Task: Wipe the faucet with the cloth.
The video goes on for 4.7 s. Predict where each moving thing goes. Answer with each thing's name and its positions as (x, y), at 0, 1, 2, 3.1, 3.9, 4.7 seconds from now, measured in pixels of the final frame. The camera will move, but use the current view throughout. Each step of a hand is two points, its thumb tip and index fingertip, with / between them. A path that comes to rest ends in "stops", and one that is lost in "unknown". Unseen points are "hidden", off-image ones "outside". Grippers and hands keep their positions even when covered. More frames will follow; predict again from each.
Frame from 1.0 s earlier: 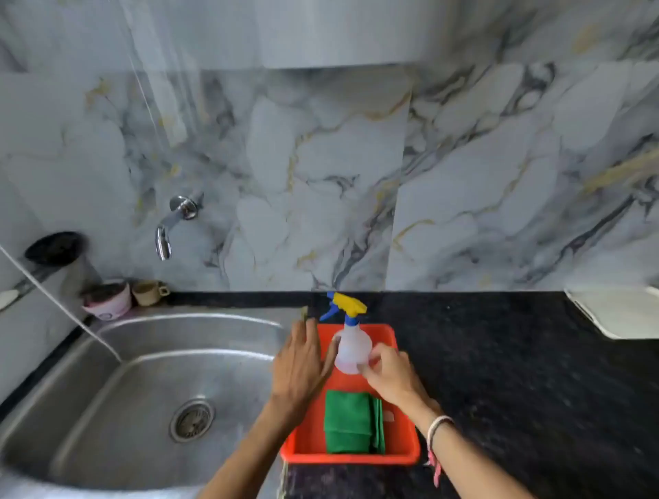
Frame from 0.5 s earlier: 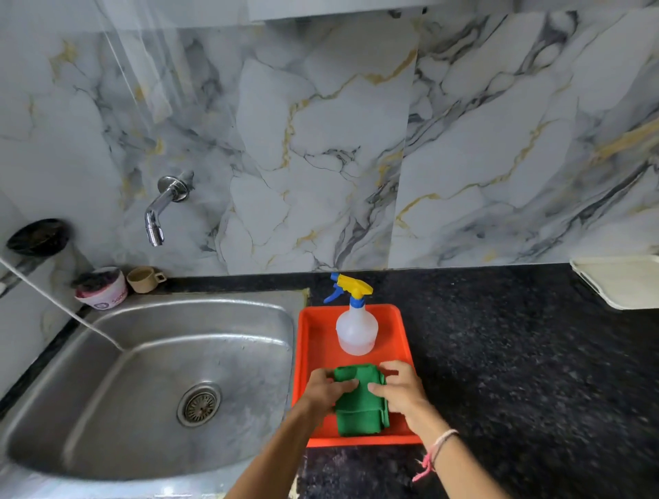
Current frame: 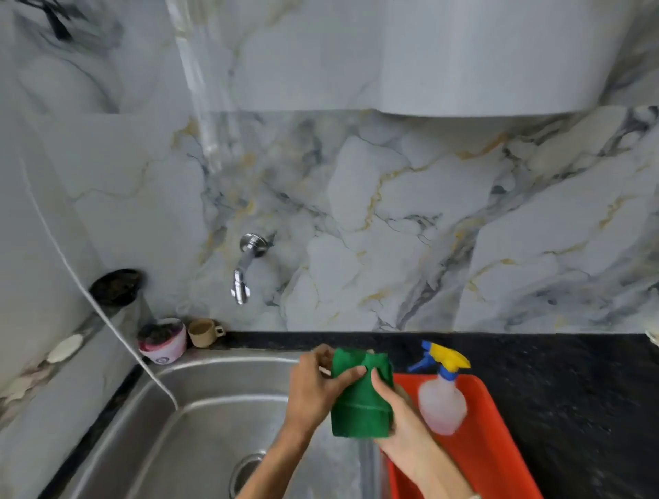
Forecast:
green cloth: (361, 394) (250, 249) (255, 248) (222, 271) (228, 282) (227, 281)
left hand: (365, 369)/(348, 368) (224, 202)/(210, 176) stops
right hand: (367, 376)/(351, 369) (270, 265)/(261, 245) (271, 257)/(277, 247) (231, 292)/(224, 268) (253, 271)/(233, 273) (226, 312)/(229, 280)

